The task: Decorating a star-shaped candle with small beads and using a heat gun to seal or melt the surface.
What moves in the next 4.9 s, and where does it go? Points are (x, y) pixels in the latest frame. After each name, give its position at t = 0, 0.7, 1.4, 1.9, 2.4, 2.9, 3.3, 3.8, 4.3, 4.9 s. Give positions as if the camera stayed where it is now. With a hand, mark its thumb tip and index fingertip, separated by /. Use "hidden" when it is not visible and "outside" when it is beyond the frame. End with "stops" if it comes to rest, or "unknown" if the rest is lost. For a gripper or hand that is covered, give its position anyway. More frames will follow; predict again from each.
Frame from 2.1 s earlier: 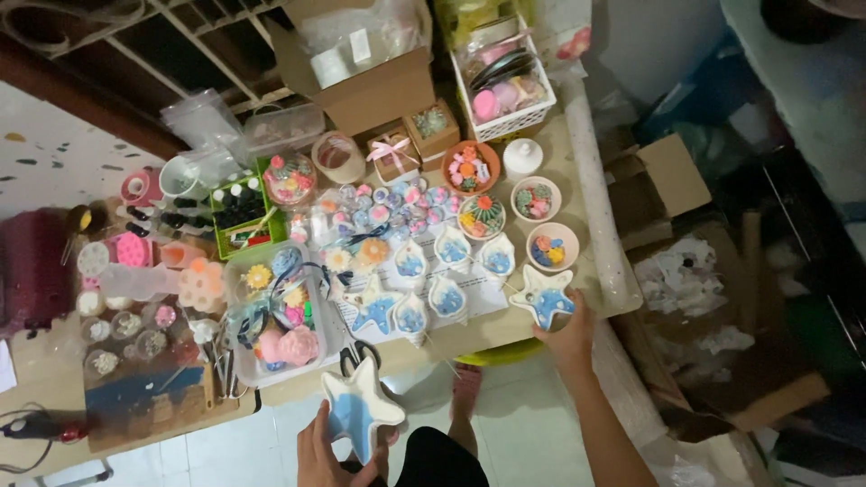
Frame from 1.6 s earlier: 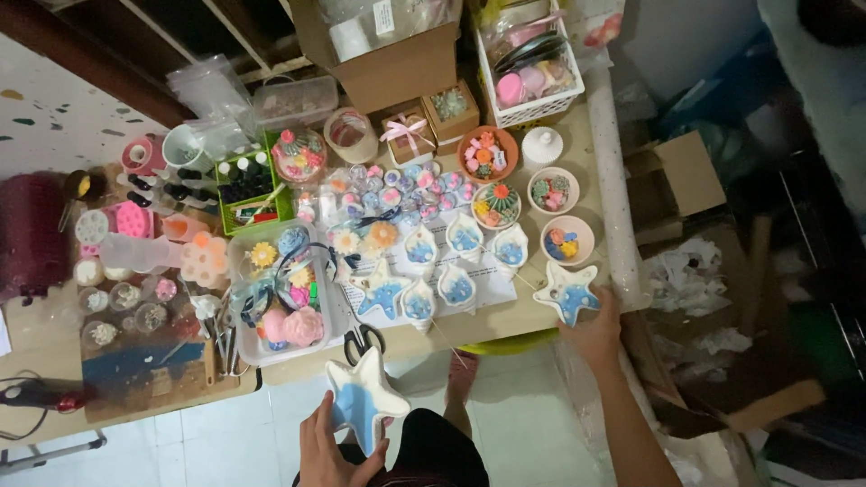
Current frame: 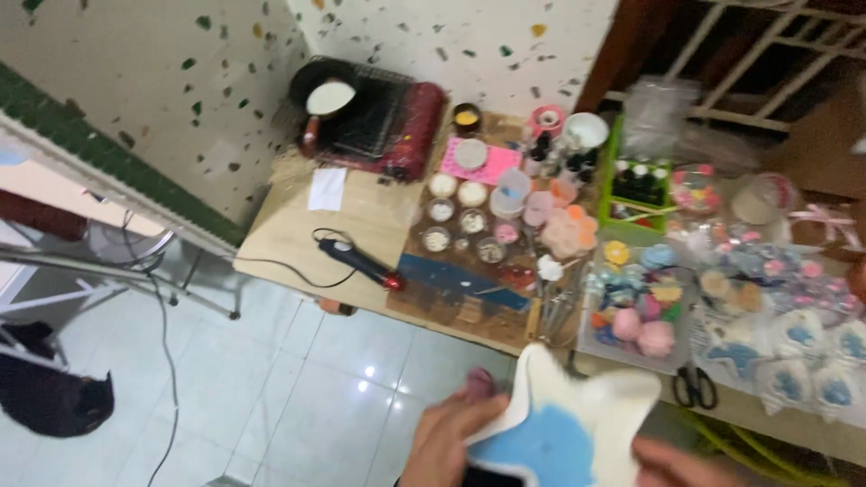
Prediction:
blue and white star-shaped candle: (562, 433) (348, 361) (304, 299) (406, 349) (319, 290) (319, 290) (319, 290) (319, 290) (383, 317) (330, 306)
black heat gun with red nozzle: (360, 262) (360, 262) (360, 262) (360, 262) (360, 262) (360, 262) (184, 275) (236, 321) (282, 320) (250, 301)
left hand: (494, 431)/(488, 395) (327, 337)/(373, 336) (285, 273)/(324, 281) (309, 260)/(348, 281) (354, 310)/(378, 335) (272, 303)/(272, 301) (227, 291)/(237, 275) (290, 348)/(293, 348) (376, 350)/(400, 305) (318, 341)/(332, 295)
right hand: (639, 484)/(629, 461) (413, 346)/(411, 348) (357, 313)/(353, 311) (444, 368)/(437, 367) (335, 333)/(356, 316) (313, 334)/(318, 329) (277, 335)/(265, 314) (302, 379)/(314, 356) (321, 365)/(341, 373) (291, 356)/(313, 352)

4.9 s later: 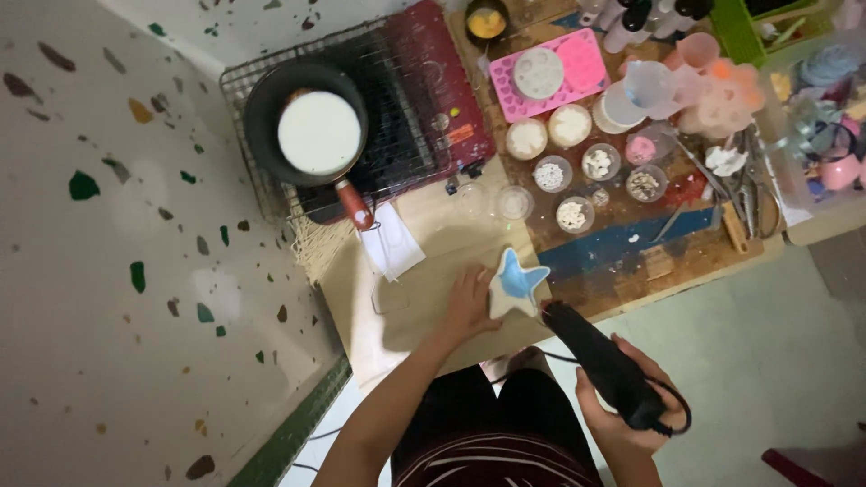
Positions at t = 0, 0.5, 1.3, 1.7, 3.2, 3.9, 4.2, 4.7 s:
blue and white star-shaped candle: (517, 284) (505, 266) (492, 273) stops
black heat gun with red nozzle: (602, 363) (546, 335) (532, 331) (519, 333) (509, 342) (516, 335) (522, 335) (508, 331)
left hand: (500, 323)/(494, 268) (488, 303)/(478, 247) (460, 310)/(455, 250) (439, 301)/(441, 262) (443, 315)/(446, 282) (479, 282)/(465, 248) (468, 278)/(455, 251) (437, 264)/(439, 250)
right hand: (579, 376)/(638, 368) (536, 352)/(585, 336) (524, 351)/(569, 336) (513, 351)/(550, 331) (506, 362)/(537, 343) (511, 356)/(545, 343) (514, 359)/(550, 347) (502, 359)/(534, 341)

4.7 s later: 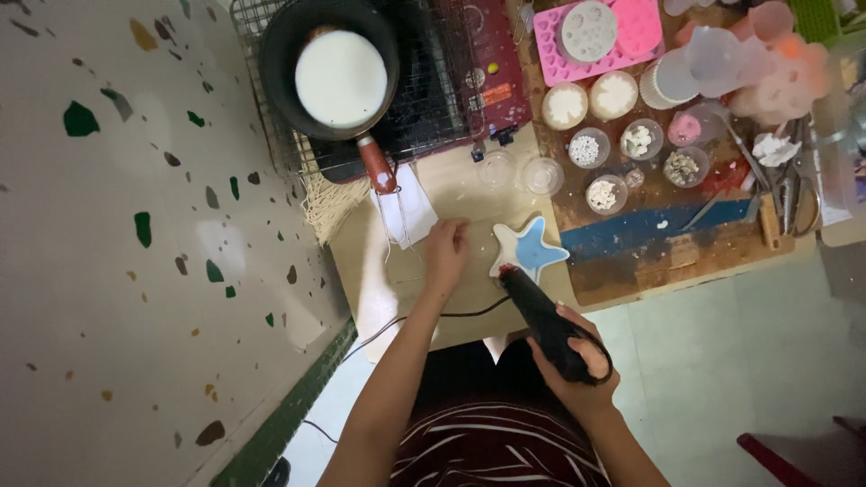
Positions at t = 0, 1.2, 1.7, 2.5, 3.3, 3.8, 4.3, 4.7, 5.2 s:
black heat gun with red nozzle: (543, 321) (533, 296) (536, 291) (539, 297) (554, 342) (562, 351) (566, 356) (567, 363) (567, 347)
left hand: (460, 236)/(464, 221) (449, 268)/(450, 254) (448, 270)/(437, 262) stops
right hand: (527, 345)/(569, 333) (523, 318)/(559, 303) (524, 311)/(561, 296) (527, 317)/(565, 300) (541, 360)/(582, 351) (545, 371)/(587, 363) (548, 378)/(589, 372) (551, 380)/(593, 375) (549, 365)/(596, 363)

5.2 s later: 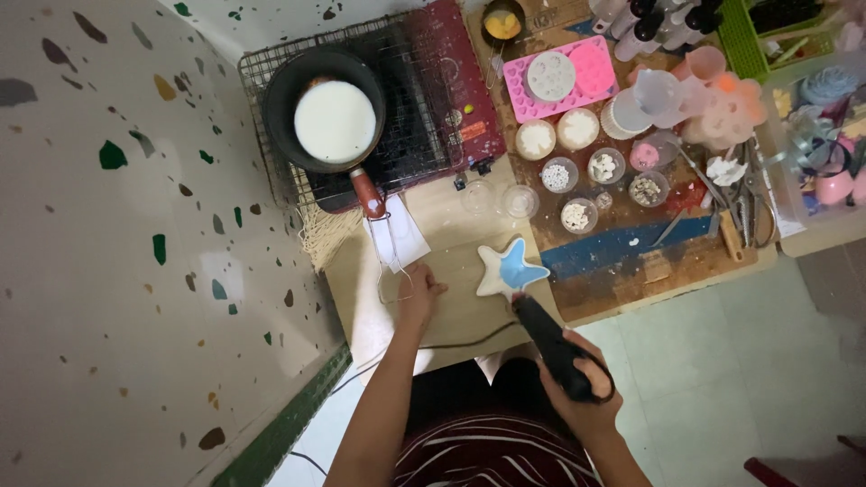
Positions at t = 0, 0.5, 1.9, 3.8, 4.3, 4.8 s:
black heat gun with red nozzle: (552, 345) (559, 346) (544, 342) (532, 322) (531, 323) (554, 281)
left hand: (445, 288)/(430, 285) (446, 284)/(432, 282) (496, 240)/(498, 233) (466, 279)/(471, 255) (464, 277)/(471, 254) (463, 273)/(466, 263)
right hand: (538, 366)/(578, 355) (544, 364)/(584, 355) (540, 360)/(566, 352) (569, 344)/(558, 337) (571, 337)/(548, 332) (542, 304)/(573, 257)

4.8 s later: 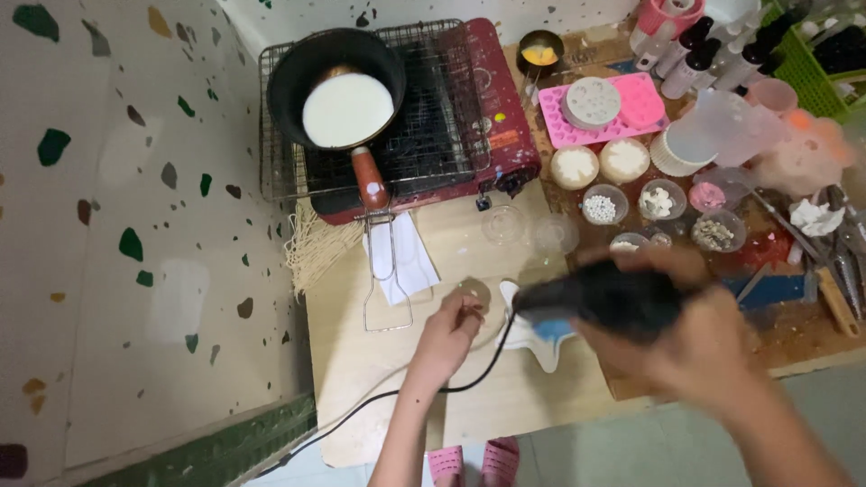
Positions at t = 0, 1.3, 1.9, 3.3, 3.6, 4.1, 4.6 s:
black heat gun with red nozzle: (595, 299) (529, 244) (524, 248) (437, 361) (412, 343) (430, 271) (430, 268)
left hand: (473, 316)/(477, 305) (472, 320)/(482, 311) (475, 323)/(483, 315) (417, 384)/(432, 373) (429, 367)/(403, 344) (436, 318)/(404, 281) (440, 313)/(403, 277)
right hand: (579, 334)/(623, 263) (519, 265)/(520, 191) (514, 274)/(512, 204) (501, 462)/(475, 430) (677, 266)/(669, 247) (648, 205)/(664, 198) (629, 289)/(631, 283)

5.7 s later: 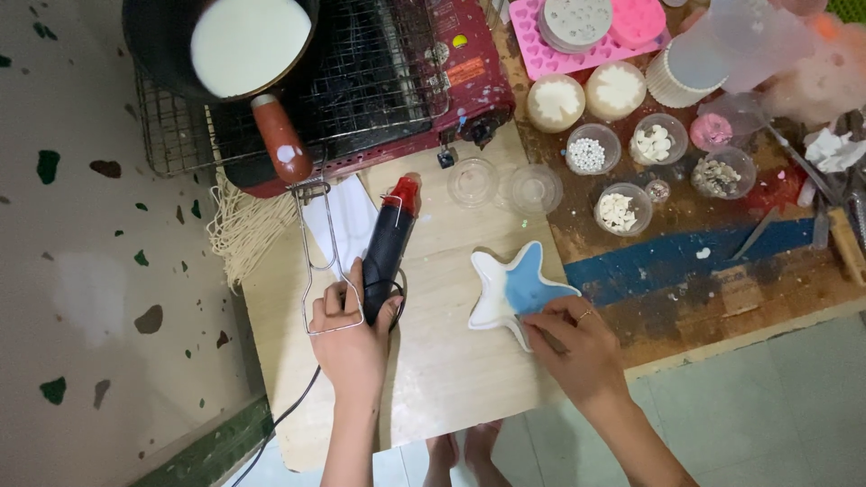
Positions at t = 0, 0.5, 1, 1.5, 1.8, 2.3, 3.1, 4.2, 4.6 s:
right hand: (529, 333)/(529, 319) (528, 331)/(529, 319) (624, 220)/(622, 207) (616, 220)/(614, 206) (610, 218)/(612, 202) (527, 285)/(520, 265) (511, 283)/(511, 272) (632, 211)/(636, 201) (589, 282)/(589, 268)

